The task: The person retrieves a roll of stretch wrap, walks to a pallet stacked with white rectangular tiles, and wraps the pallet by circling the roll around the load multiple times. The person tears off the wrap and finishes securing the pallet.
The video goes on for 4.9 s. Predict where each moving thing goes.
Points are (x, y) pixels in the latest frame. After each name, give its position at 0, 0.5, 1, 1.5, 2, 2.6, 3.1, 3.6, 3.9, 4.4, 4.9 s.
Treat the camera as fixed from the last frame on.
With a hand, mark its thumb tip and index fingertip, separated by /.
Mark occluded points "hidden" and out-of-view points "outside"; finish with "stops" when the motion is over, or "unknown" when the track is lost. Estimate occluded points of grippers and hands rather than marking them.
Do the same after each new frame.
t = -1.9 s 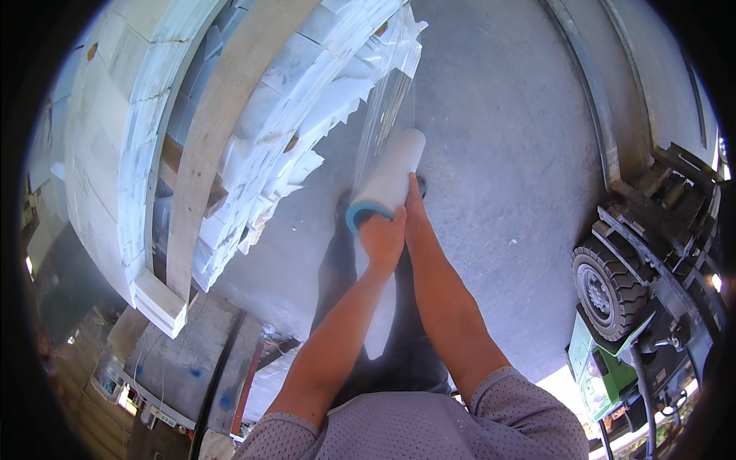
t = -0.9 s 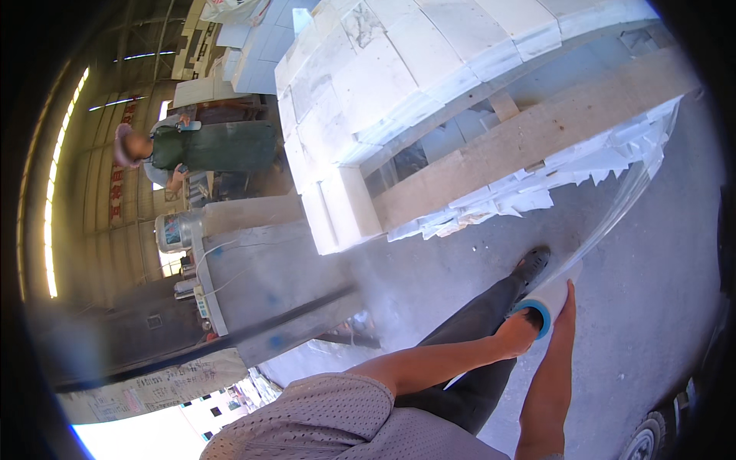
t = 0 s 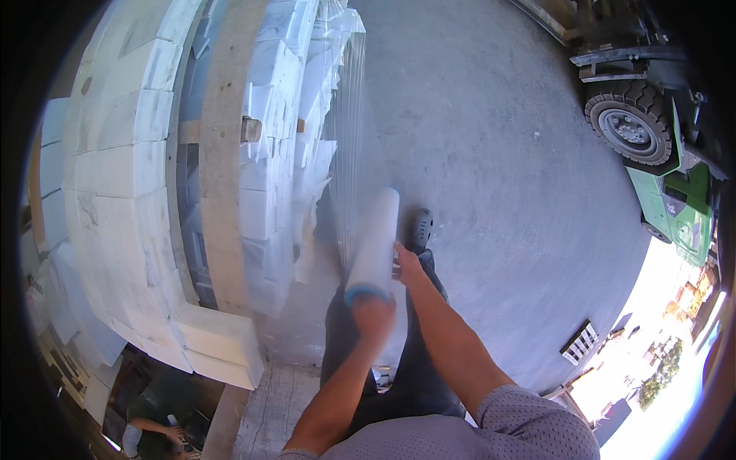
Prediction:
stretch wrap roll with blue ends: (376, 247) (353, 277) (345, 301) (318, 315) (282, 318) (267, 332) (242, 325) (214, 321) (205, 316) (193, 318) (173, 310)
left hand: (391, 295)/(379, 297) (365, 314)/(356, 320) (341, 349)/(335, 346) (305, 362)/(301, 358) (264, 362)/(257, 358) (256, 366)/(248, 358) (230, 355)/(221, 350) (197, 353)/(196, 346) (187, 344)/(186, 335) (180, 340)/(175, 335) (154, 330)/(152, 320)
right hand: (397, 237)/(395, 247) (370, 267)/(360, 271) (349, 280)/(352, 281) (322, 297)/(336, 301) (289, 309)/(294, 315) (279, 321)/(286, 322) (252, 329)/(242, 319) (228, 318)/(223, 310) (223, 320)/(220, 315) (207, 327)/(203, 316) (185, 314)/(184, 303)

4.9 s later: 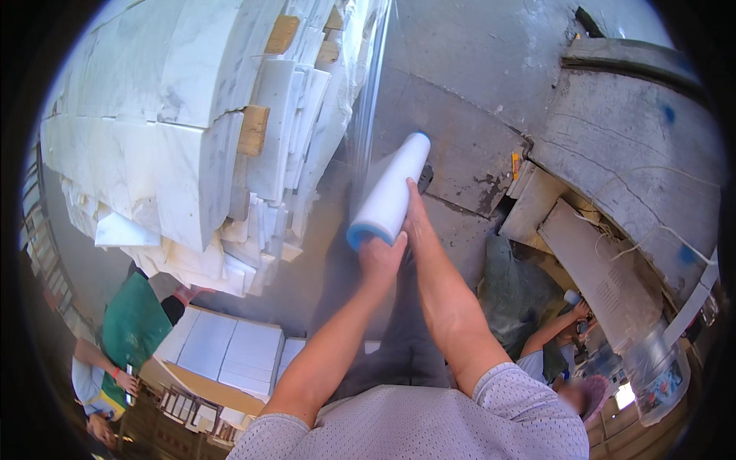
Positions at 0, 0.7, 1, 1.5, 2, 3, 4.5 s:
stretch wrap roll with blue ends: (390, 191) (367, 224) (375, 243) (363, 253) (333, 263) (298, 279) (249, 277)
left hand: (399, 240)/(385, 238) (384, 262)/(372, 265) (383, 292)/(373, 291) (361, 297)/(350, 299) (328, 316)/(316, 312) (282, 326)/(272, 325) (221, 300)/(221, 295)
right hand: (408, 179)/(396, 184) (386, 211)/(375, 216) (384, 219)/(387, 224) (372, 252)/(362, 250) (335, 247)/(346, 252) (302, 274)/(307, 278) (252, 277)/(248, 272)

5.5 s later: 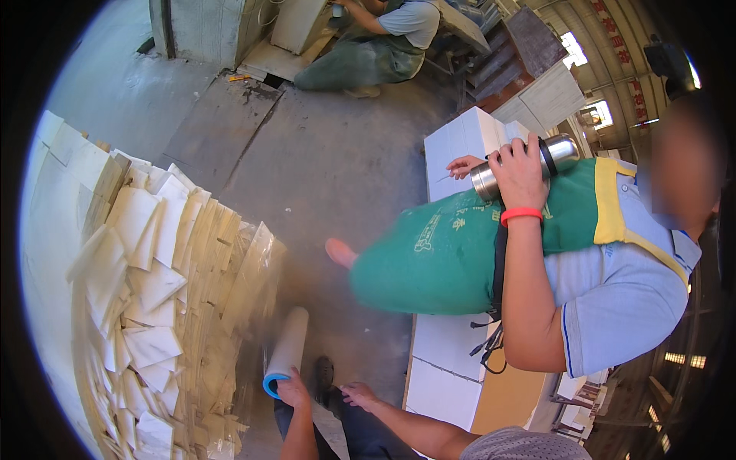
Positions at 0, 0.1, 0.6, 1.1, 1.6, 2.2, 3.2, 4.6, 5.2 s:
stretch wrap roll with blue ends: (286, 350) (291, 352) (292, 377) (290, 403) (281, 406) (294, 437) outside outside outside
left hand: (292, 370)/(289, 377) (299, 376)/(294, 383) (316, 405)/(306, 406) (306, 436)/(295, 435) (281, 438)/(271, 438) outside outside (133, 456)/(127, 454) outside/(113, 455)
right hand: (341, 386)/(342, 389) (341, 387)/(342, 389) (388, 400)/(388, 402) (383, 419)/(383, 420) (330, 390)/(335, 386) (351, 391)/(342, 392) (355, 444)/(350, 446) outside outside

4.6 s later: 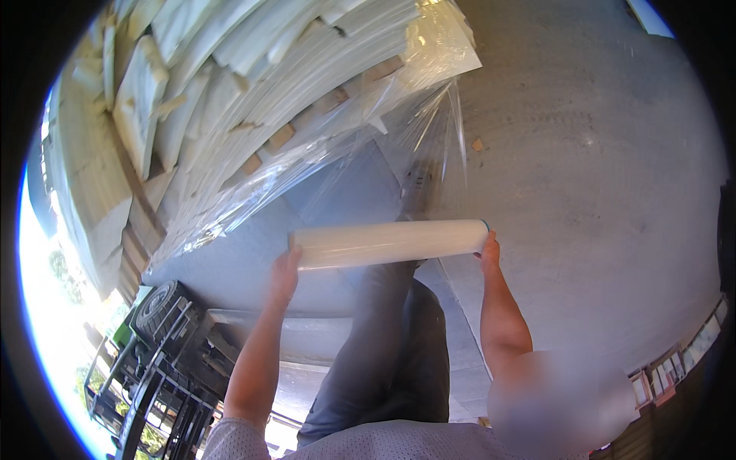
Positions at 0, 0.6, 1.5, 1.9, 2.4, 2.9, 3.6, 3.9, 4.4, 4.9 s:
stretch wrap roll with blue ends: (389, 244) (369, 294) (266, 311) (235, 294) (204, 259) (182, 214) (142, 197) (127, 196) (116, 160) (102, 139)
left hand: (296, 246)/(299, 261) (274, 295)/(282, 293) (201, 298)/(206, 293) (177, 280)/(182, 277) (154, 253)/(159, 245) (143, 205)/(143, 196) (116, 171)/(120, 162) (104, 168)/(109, 158) (98, 133)/(103, 126) (89, 110)/(94, 101)
right hand: (493, 229)/(478, 234) (480, 291)/(469, 288) (356, 335)/(349, 327) (313, 320)/(310, 314) (268, 279)/(273, 279) (232, 247)/(228, 237) (169, 240)/(170, 231) (152, 242)/(154, 233) (132, 212)/(136, 205) (112, 185)/(117, 177)

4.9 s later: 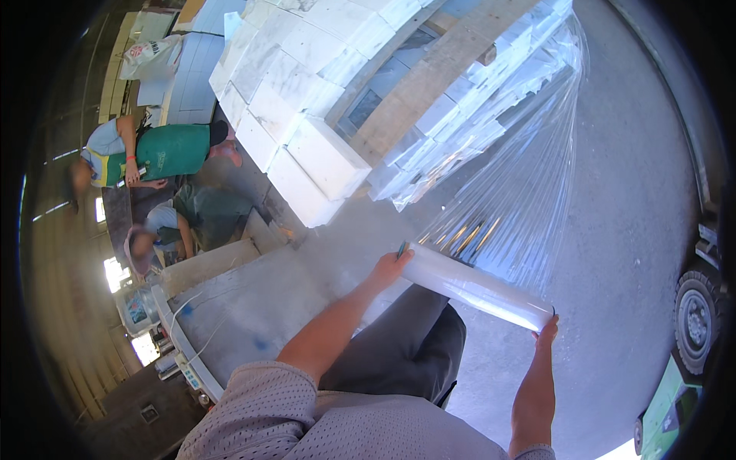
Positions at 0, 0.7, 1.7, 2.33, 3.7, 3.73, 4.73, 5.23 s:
stretch wrap roll with blue ends: (478, 290) (421, 266) (350, 194) (300, 176) (232, 130) (231, 128) (222, 79) (238, 54)
left hand: (410, 253)/(404, 263) (359, 223)/(355, 227) (311, 157)/(314, 152) (277, 135)/(280, 130) (211, 96)/(217, 92) (210, 95)/(217, 90) (194, 60)/(201, 54) (221, 27)/(227, 21)
right hand: (557, 314)/(547, 315) (493, 304)/(488, 305) (388, 246)/(380, 240) (328, 238)/(325, 228) (246, 186)/(248, 177) (246, 184)/(248, 174) (237, 126)/(244, 116) (239, 96)/(246, 87)

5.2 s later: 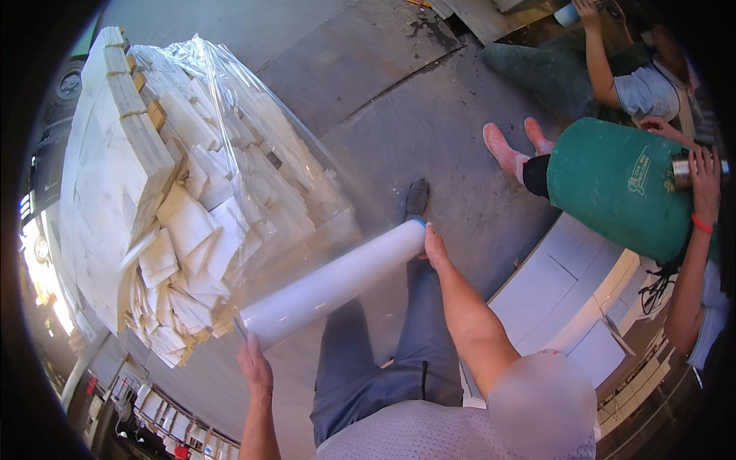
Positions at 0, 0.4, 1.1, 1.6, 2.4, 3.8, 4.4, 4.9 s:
stretch wrap roll with blue ends: (333, 284) (309, 313) (316, 362) (281, 374) (241, 389) (145, 324) (114, 297) (95, 269)
left hand: (249, 335)/(261, 340) (222, 338)/(229, 333) (242, 380)/(249, 377) (216, 384)/(219, 378) (195, 394)/(195, 393) (117, 329)/(116, 323) (89, 303)/(87, 293) (71, 264)/(70, 257)
right hand: (428, 223)/(420, 236) (409, 283)/(399, 287) (415, 345)/(410, 340) (369, 373)/(364, 369) (307, 391)/(304, 388) (186, 343)/(182, 335) (147, 325)/(145, 316) (123, 300)/(123, 291)

